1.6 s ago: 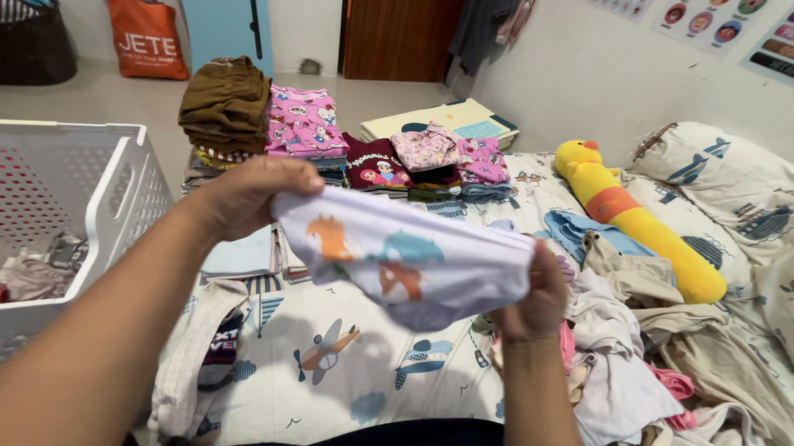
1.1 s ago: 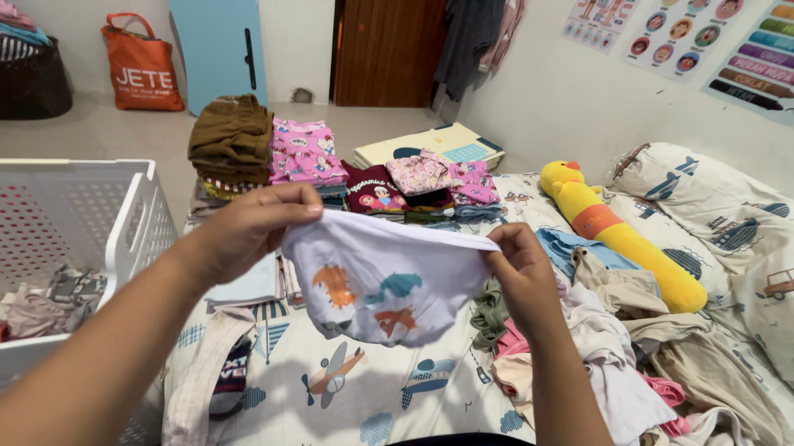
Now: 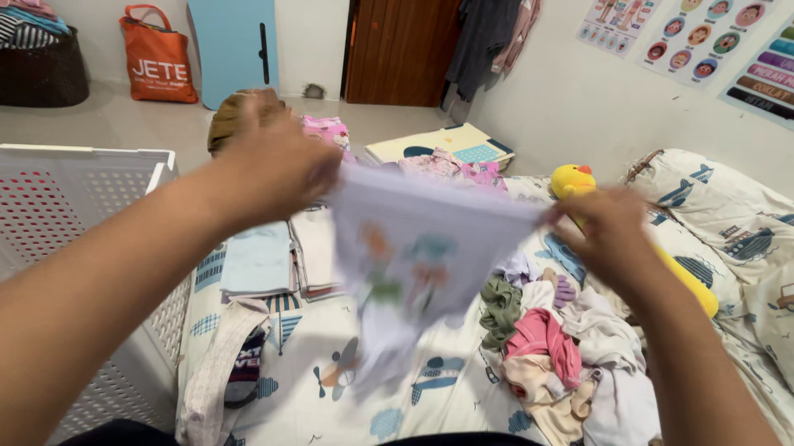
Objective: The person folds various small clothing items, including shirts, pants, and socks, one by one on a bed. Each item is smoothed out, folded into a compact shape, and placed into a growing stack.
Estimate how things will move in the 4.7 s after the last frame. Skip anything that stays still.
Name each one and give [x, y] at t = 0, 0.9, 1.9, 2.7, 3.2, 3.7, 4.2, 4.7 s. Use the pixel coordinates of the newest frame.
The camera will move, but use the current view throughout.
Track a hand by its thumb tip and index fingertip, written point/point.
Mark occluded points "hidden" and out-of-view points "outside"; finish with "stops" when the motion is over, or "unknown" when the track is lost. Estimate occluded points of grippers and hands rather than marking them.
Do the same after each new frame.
lavender dinosaur-print tank top: [416, 260] [433, 219] [397, 369] [414, 374] [420, 348] [417, 319] [413, 311] [384, 337]
left hand: [331, 174]/[316, 166] [361, 151]/[353, 136] [390, 386]/[370, 336] [391, 369]/[397, 370] [376, 321]/[396, 324] [379, 301]/[387, 301] [365, 256]/[366, 270] [336, 355]/[325, 363]
right hand: [552, 231]/[552, 222] [555, 192]/[552, 166] [400, 370]/[410, 327] [392, 346]/[390, 358] [466, 290]/[438, 290] [481, 286]/[470, 289] [486, 259]/[492, 270] [441, 359]/[448, 363]

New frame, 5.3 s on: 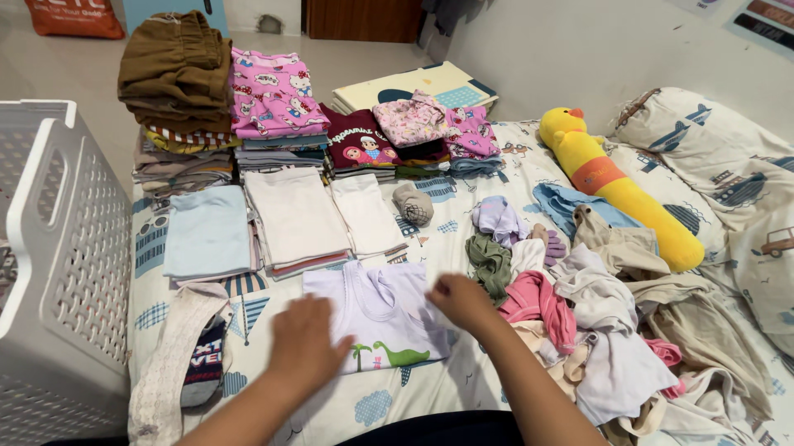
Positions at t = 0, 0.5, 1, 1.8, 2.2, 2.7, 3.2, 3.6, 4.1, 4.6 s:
left hand: [349, 343]/[326, 311] [390, 389]/[402, 344] [390, 382]/[403, 339] [392, 381]/[403, 339] [341, 266]/[347, 246] [344, 245]/[327, 243] [335, 346]/[314, 344] [324, 349]/[313, 351] [328, 287]/[326, 273] [345, 266]/[325, 257]
right hand: [427, 297]/[439, 296] [383, 266]/[379, 265] [408, 242]/[406, 252] [401, 246]/[398, 255] [408, 247]/[409, 252] [401, 252]/[403, 253] [426, 324]/[434, 328] [441, 343]/[443, 332] [409, 270]/[412, 267] [403, 268]/[423, 256]

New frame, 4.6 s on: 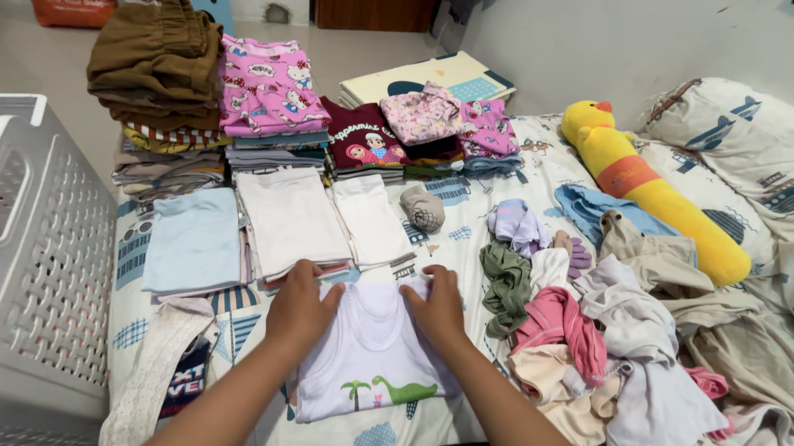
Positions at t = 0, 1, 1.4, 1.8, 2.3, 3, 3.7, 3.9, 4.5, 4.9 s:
lavender dinosaur-print tank top: [372, 349] [328, 364] [329, 359] [347, 349] [373, 214] [374, 196] [369, 224] stops
sage green tank top: [506, 286] [506, 286] [506, 286] [506, 286] [506, 286] [513, 280] [481, 307] [393, 323] [380, 339] [354, 350]
left hand: [341, 289]/[319, 278] [318, 347]/[308, 344] [303, 347]/[271, 347] [337, 351]/[341, 341] [364, 218]/[336, 192] [423, 226]/[406, 194] [396, 368]/[395, 290] [335, 344]/[328, 334] [320, 327]/[310, 323] [293, 279]/[321, 305]
right hand: [407, 289]/[430, 275] [349, 350]/[356, 300] [341, 341]/[361, 303] [368, 338]/[363, 330] [395, 212]/[396, 202] [520, 277]/[539, 266] [554, 226]/[519, 224] [495, 249]/[483, 257] [302, 369]/[319, 362] [358, 322]/[362, 324]

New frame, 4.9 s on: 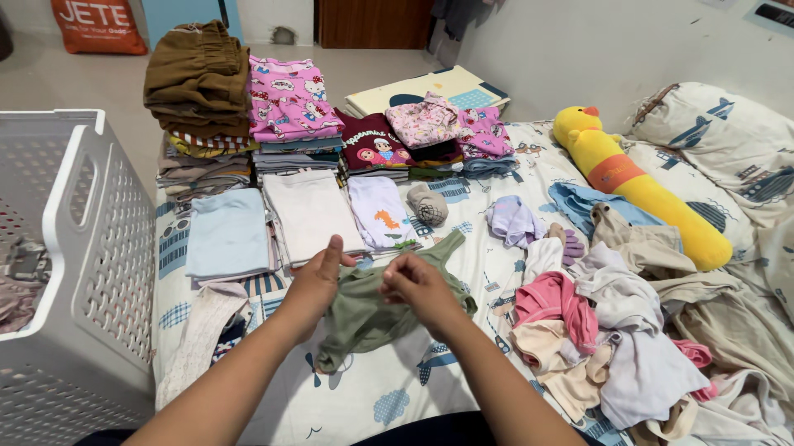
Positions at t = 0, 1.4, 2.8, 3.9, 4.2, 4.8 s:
sage green tank top: [378, 307] [470, 275] [445, 178] [605, 378] [605, 378] [461, 301]
left hand: [334, 237]/[352, 265] [377, 223]/[393, 220] [283, 60]/[292, 80] [361, 149]/[324, 142] [452, 355]/[435, 329] [327, 227]/[353, 241]
right hand: [384, 275]/[386, 277] [488, 262]/[455, 251] [598, 147]/[585, 149] [624, 207]/[618, 194] [540, 341]/[533, 341] [461, 264]/[454, 271]

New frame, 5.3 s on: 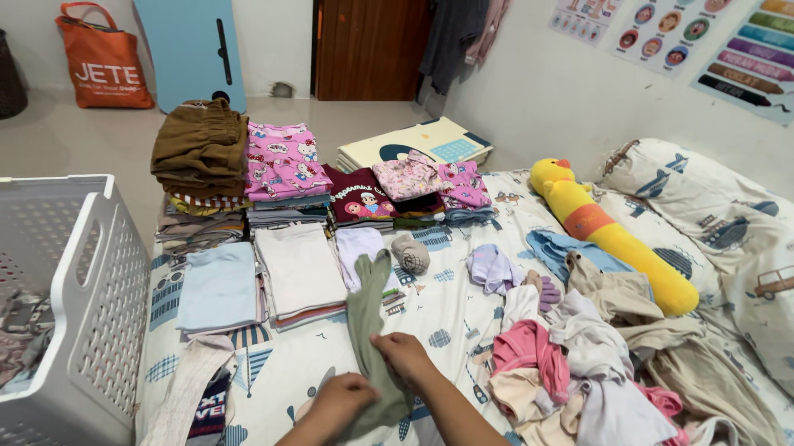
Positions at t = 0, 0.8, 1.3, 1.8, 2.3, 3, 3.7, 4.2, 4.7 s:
sage green tank top: [375, 341] [409, 314] [385, 326] [379, 382] [391, 377] [393, 313] [370, 386] [362, 379] [345, 350]
left hand: [368, 388]/[363, 395] [363, 284]/[381, 285] [323, 262]/[355, 257] [298, 260]/[348, 267] [271, 271]/[281, 278] [296, 243]/[300, 250] [300, 419]/[286, 432] [330, 369]/[320, 353] [371, 400]/[365, 363]
right hand: [376, 337]/[380, 353] [439, 286]/[420, 288] [425, 301]/[390, 307] [408, 321]/[378, 311] [467, 284]/[451, 283] [479, 257]/[475, 262] [434, 409]/[447, 409] [360, 323]/[370, 331] [343, 308]/[347, 318]

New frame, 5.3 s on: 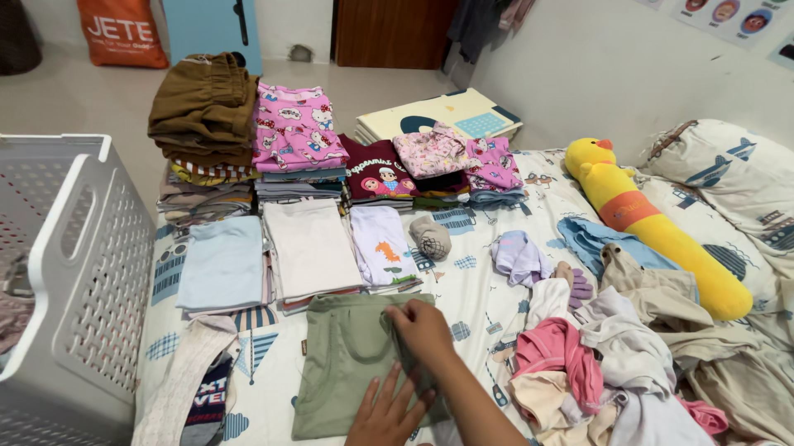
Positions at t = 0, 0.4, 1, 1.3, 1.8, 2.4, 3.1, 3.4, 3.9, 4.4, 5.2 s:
sage green tank top: [363, 363] [368, 364] [390, 358] [380, 354] [382, 355] [376, 369] [369, 362] [364, 364] [338, 360] [395, 274] [404, 233]
left hand: [428, 427]/[430, 392] [419, 414]/[430, 392] [353, 321]/[347, 313] [335, 358]/[313, 364] [322, 394]/[307, 388] [346, 327]/[339, 315] [433, 438]/[424, 409] [393, 414]/[382, 405] [331, 366]/[313, 370] [391, 263]/[398, 257] [399, 247]/[394, 230]
right hand: [392, 311]/[405, 321] [403, 319]/[406, 309] [433, 293]/[425, 286] [438, 330]/[447, 344] [459, 386]/[460, 374] [405, 322]/[416, 318] [411, 332]/[435, 331] [400, 304]/[402, 301] [358, 337]/[372, 335] [459, 253]/[439, 247] [450, 268]/[446, 264]

